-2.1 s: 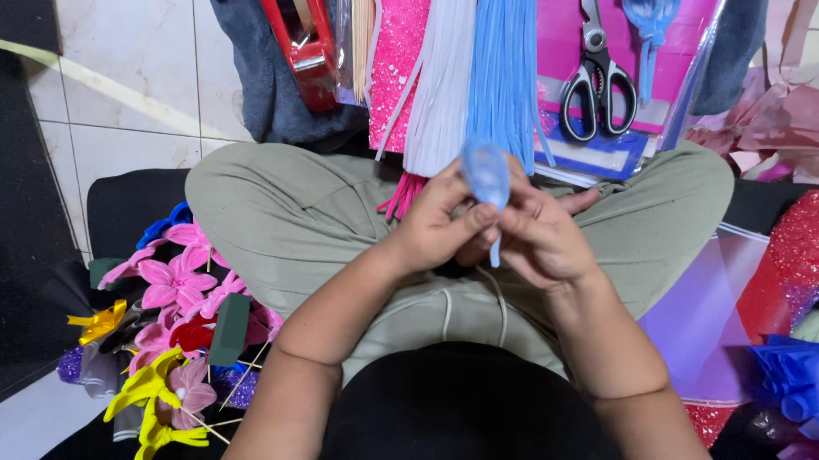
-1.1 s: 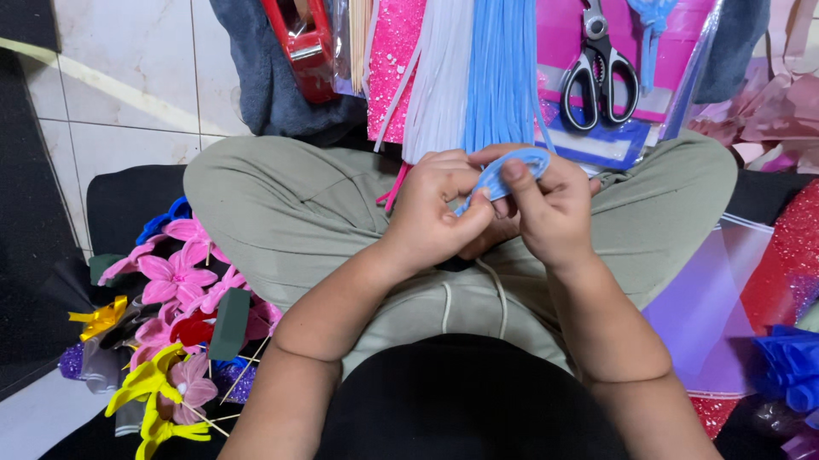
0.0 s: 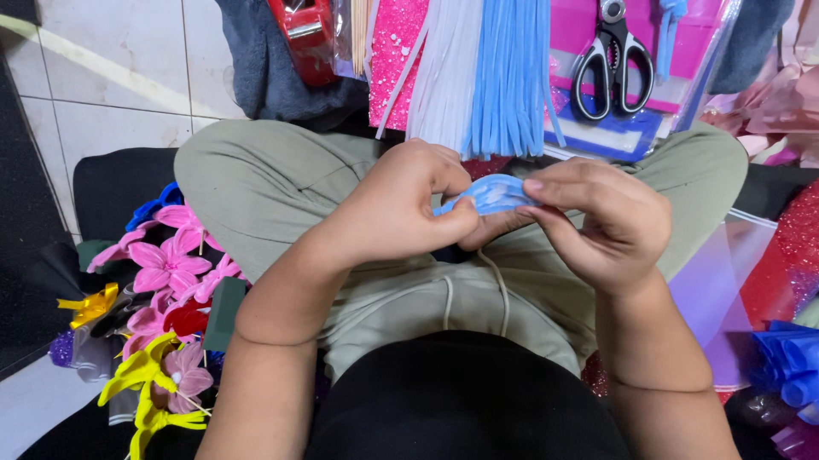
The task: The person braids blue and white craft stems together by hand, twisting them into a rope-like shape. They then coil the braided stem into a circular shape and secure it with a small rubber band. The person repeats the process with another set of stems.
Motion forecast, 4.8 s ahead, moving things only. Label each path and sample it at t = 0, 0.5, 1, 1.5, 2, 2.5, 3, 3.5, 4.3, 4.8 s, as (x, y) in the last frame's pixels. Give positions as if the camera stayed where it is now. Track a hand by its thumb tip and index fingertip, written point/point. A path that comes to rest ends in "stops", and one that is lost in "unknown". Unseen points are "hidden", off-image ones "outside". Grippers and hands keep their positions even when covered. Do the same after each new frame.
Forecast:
light blue pipe-cleaner petal: (493, 194) (501, 186) (514, 199) (533, 178) (526, 185) (524, 170) (517, 155) (516, 150) outside outside
light blue pipe-cleaner petal: (671, 8) (671, 8) (671, 8) (671, 8) (671, 8) (671, 8) (671, 8) (671, 8) (671, 8) outside
left hand: (473, 200)/(449, 226) (468, 200)/(430, 209) (492, 210)/(460, 245) (506, 202)/(470, 223) (497, 196)/(475, 219) (506, 197)/(480, 218) (503, 176)/(473, 202) (538, 168)/(545, 176) (529, 178)/(525, 198) (508, 217)/(503, 241)
right hand: (521, 200)/(526, 197) (530, 205)/(553, 154) (528, 210)/(535, 190) (518, 178)/(501, 164) (508, 182)/(484, 150) (497, 175)/(482, 151) (551, 132)/(514, 96) (503, 196)/(512, 193) (674, 11)/(698, 43) outside

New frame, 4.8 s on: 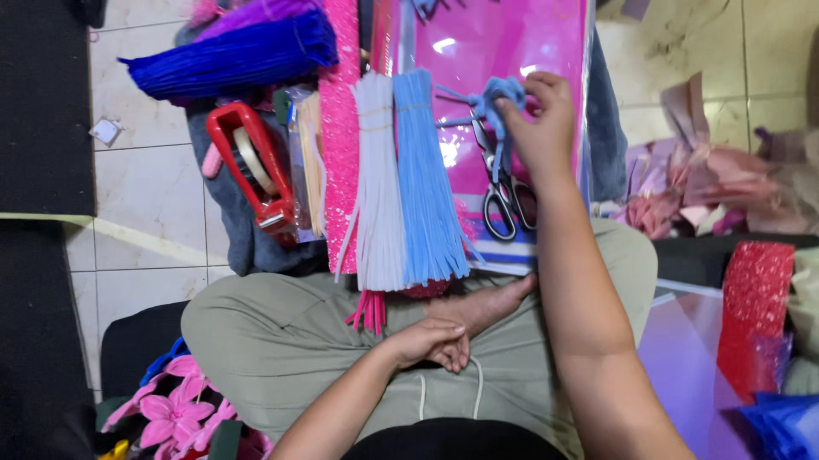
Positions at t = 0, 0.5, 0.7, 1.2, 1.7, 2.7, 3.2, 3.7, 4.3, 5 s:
light blue pipe-cleaner petal: (507, 97) (502, 57) outside outside hidden hidden hidden hidden hidden hidden
light blue pipe-cleaner petal: (499, 102) (499, 62) outside outside hidden hidden hidden hidden hidden hidden
light blue pipe-cleaner petal: (494, 93) (492, 52) outside outside hidden hidden hidden hidden hidden hidden
light blue craft stem: hidden hidden hidden hidden hidden (443, 247) (393, 244) (382, 194) (379, 210) (401, 256)
white craft stem: hidden hidden hidden hidden hidden hidden hidden (362, 207) (382, 257) (387, 328)
left hand: (466, 330)/(467, 353) (473, 324)/(476, 345) (476, 324)/(480, 345) (482, 333)/(487, 356) (478, 327)/(486, 348) (470, 308)/(463, 302) (387, 266)/(386, 264) (377, 228)/(370, 237) (396, 278)/(389, 281) (397, 269)/(418, 272)
right hand: (497, 100)/(512, 86) (500, 57)/(512, 41) outside outside (438, 7)/outside (449, 251)/(454, 262) (414, 285)/(417, 286) (397, 244)/(397, 249) (396, 254)/(396, 257) (422, 271)/(417, 255)

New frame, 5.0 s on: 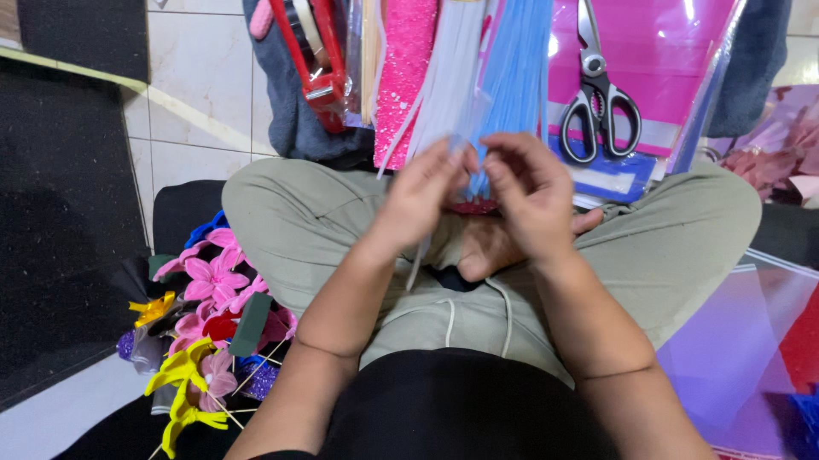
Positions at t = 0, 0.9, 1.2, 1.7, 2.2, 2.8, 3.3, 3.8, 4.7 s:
light blue craft stem: (466, 138) (518, 207) (530, 184) (525, 218) (521, 222) (509, 215) (500, 222) (497, 225) (490, 226)
white craft stem: (433, 217) (525, 207) (535, 184) (527, 221) (521, 223) (401, 204) (401, 213) (491, 228) (487, 228)
left hand: (459, 151)/(481, 162) (512, 193)/(537, 146) (543, 188)/(570, 191) (515, 219)/(516, 256) (506, 226)/(488, 263) (497, 218)/(500, 210) (492, 221)/(487, 252) (490, 221)/(487, 256) (480, 226)/(476, 256)
right hand: (487, 160)/(485, 140) (530, 184)/(522, 183) (513, 202)/(509, 220) (536, 231)/(533, 228) (536, 244)/(523, 224) (518, 203)/(516, 217) (508, 230)/(506, 214) (506, 228)/(501, 213) (500, 231)/(493, 219)

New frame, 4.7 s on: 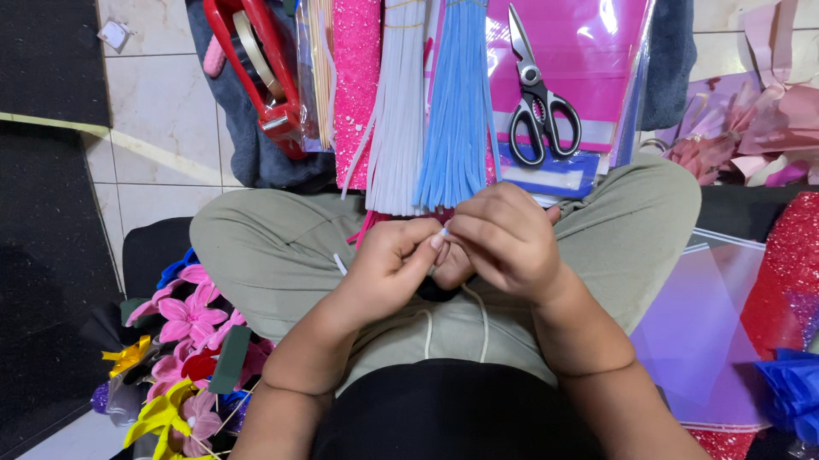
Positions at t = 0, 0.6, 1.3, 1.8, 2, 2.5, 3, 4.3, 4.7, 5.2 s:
light blue craft stem: (444, 233) (455, 213) (427, 232) (441, 249) (444, 242) (424, 228) (431, 238) (445, 237) (440, 237) (423, 236)
white craft stem: (442, 235) (452, 216) (436, 238) (427, 246) (441, 261) (448, 219) (448, 191) (460, 204) (471, 204) (430, 282)
left hand: (437, 234)/(436, 263) (448, 219)/(463, 223) (418, 228)/(444, 222) (435, 244)/(443, 237) (432, 242)/(439, 233) (422, 228)/(430, 219) (404, 227)/(414, 225) (404, 225)/(412, 220) (398, 231)/(411, 232) (402, 222)/(405, 223)
right hand: (452, 236)/(445, 226) (484, 219)/(468, 205) (446, 254)/(442, 249) (450, 252)/(447, 243) (460, 246)/(457, 240) (483, 200)/(441, 218) (439, 246)/(438, 226) (449, 243)/(454, 225) (454, 232)/(441, 213) (427, 268)/(432, 221)

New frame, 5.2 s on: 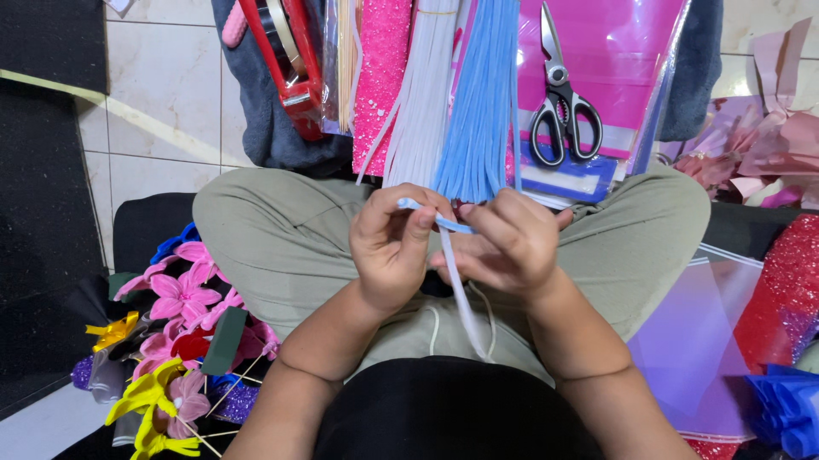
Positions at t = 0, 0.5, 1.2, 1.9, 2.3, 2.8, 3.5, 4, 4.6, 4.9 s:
light blue craft stem: (450, 224) (474, 227) (476, 239) (444, 220) (459, 230) (458, 210) (448, 229) (448, 231) (437, 214) (445, 213)
white craft stem: (454, 271) (497, 188) (468, 188) (505, 236) (490, 194) (464, 250) (467, 181) (461, 184) (491, 196) (450, 175)
left hand: (433, 206)/(434, 208) (460, 228)/(470, 217) (447, 233)/(456, 234) (423, 209)/(435, 214) (452, 220)/(458, 215) (439, 199)/(442, 204) (437, 217)/(445, 214) (436, 220)/(442, 223) (420, 204)/(431, 214) (449, 215)/(451, 204)
right hand: (449, 257)/(460, 209) (483, 195)/(464, 251) (473, 244)/(456, 231) (490, 231)/(449, 210) (463, 210)/(451, 250) (450, 227)/(457, 192) (457, 196)/(440, 247) (457, 234)/(445, 257) (477, 202)/(446, 212) (457, 201)/(455, 227)

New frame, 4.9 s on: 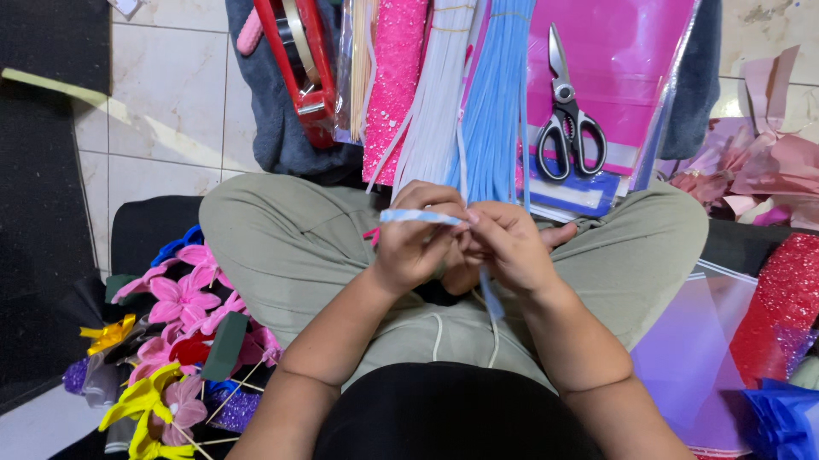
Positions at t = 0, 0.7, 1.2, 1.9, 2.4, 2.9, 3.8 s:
light blue craft stem: (457, 222) (434, 194) (449, 220) (450, 216) (442, 211) (444, 208) (436, 202)
white craft stem: (463, 185) (458, 214) (471, 201) (474, 249) (472, 210) (471, 194) (462, 208)
left hand: (463, 225)/(466, 214) (450, 199)/(454, 195) (469, 224)/(467, 215) (455, 215)/(459, 219) (449, 210)/(451, 214) (460, 210)/(462, 207) (442, 197)/(444, 203)
right hand: (468, 211)/(465, 236) (485, 211)/(470, 207) (488, 195)/(477, 214) (491, 234)/(471, 239) (489, 194)/(461, 224) (485, 201)/(471, 195) (506, 202)/(475, 206)

